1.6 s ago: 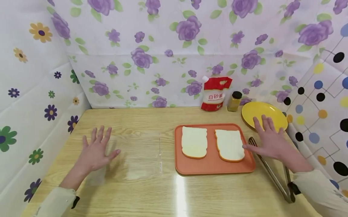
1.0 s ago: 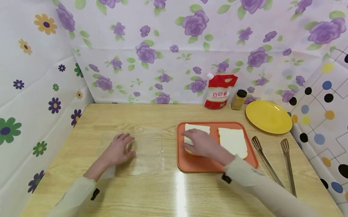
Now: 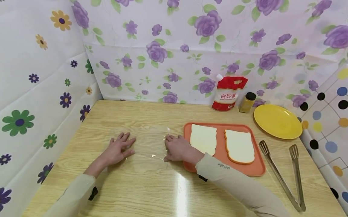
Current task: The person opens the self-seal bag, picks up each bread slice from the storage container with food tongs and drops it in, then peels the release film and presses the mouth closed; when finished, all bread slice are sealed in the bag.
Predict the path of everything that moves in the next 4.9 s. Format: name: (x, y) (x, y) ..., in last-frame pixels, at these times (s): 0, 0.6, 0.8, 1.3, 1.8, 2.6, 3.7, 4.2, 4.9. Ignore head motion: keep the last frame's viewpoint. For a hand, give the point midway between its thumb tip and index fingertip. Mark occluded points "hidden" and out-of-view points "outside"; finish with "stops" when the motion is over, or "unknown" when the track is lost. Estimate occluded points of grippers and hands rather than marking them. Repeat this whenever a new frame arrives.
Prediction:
metal food tongs: (289, 177) (289, 177) (289, 177) (289, 177) (289, 177) (289, 177) (288, 174) (276, 176) (253, 180)
left hand: (134, 143) (132, 143) (131, 143) (126, 140) (128, 138) stops
right hand: (163, 149) (163, 149) (163, 149) (164, 149) (164, 144) (284, 158) (284, 164) (270, 166) (250, 173)

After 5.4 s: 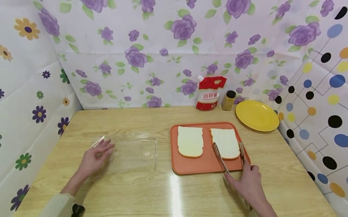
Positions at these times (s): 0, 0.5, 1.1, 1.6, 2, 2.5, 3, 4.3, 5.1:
clear self-seal plastic bag: (123, 156) (124, 155) (124, 154) (125, 154) (125, 154) (126, 154) (125, 153) (127, 153) (130, 152)
metal food tongs: (236, 172) (235, 171) (238, 168) (231, 165) (216, 161) (204, 159) (194, 156) (166, 150) (155, 150)
white bread slice: (225, 143) (225, 144) (226, 139) (209, 136) (188, 139) (170, 145) (162, 149) (136, 150) (126, 151)
left hand: (113, 147) (114, 147) (113, 147) (114, 146) (113, 146) (115, 147) (115, 146) (119, 147) (121, 147)
right hand: (231, 166) (232, 167) (233, 166) (226, 160) (211, 158) (198, 156) (190, 155) (164, 149) (153, 149)

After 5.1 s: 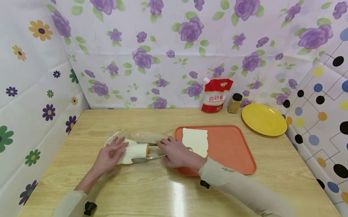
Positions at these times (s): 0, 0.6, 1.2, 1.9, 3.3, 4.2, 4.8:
metal food tongs: (160, 151) (158, 151) (156, 151) (154, 151) (207, 170) (206, 175) (199, 172)
right hand: (158, 150) (156, 150) (154, 150) (152, 149) (201, 164) (203, 168) (196, 167)

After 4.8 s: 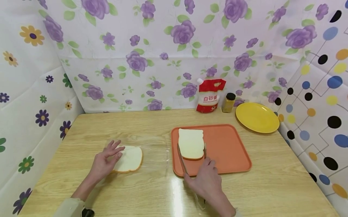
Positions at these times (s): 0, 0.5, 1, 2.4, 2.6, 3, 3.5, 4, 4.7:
metal food tongs: (196, 172) (195, 171) (197, 171) (207, 169) (213, 168) (220, 165) (214, 164) (209, 165) (203, 165)
white bread slice: (191, 144) (191, 144) (192, 144) (195, 140) (197, 139) (196, 139) (184, 149) (175, 155) (168, 160)
right hand: (193, 167) (192, 166) (193, 165) (203, 163) (208, 163) (216, 162) (211, 163) (204, 164) (198, 164)

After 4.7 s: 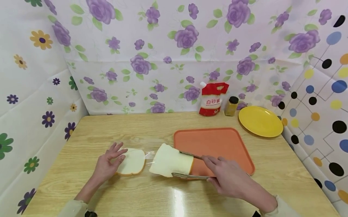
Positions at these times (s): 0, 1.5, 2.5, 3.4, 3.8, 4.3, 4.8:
metal food tongs: (206, 168) (175, 159) (161, 158) (158, 157) (160, 158) (172, 156) (191, 155)
white bread slice: (171, 162) (145, 159) (137, 158) (134, 159) stops
right hand: (201, 166) (174, 156) (159, 156) (155, 156) (158, 155) (168, 154) (186, 153)

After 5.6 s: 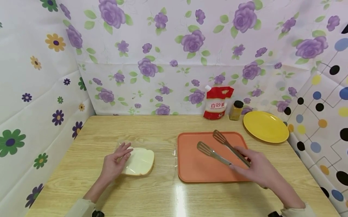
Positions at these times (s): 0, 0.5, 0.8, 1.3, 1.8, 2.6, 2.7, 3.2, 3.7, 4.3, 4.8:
metal food tongs: (235, 160) (260, 162) (270, 164) (282, 174) (286, 178) (285, 178) (284, 178) (283, 177) stops
right hand: (227, 156) (251, 157) (263, 160) (275, 167) (277, 171) (277, 171) (277, 170) (276, 170) (275, 171) (269, 168) (177, 194)

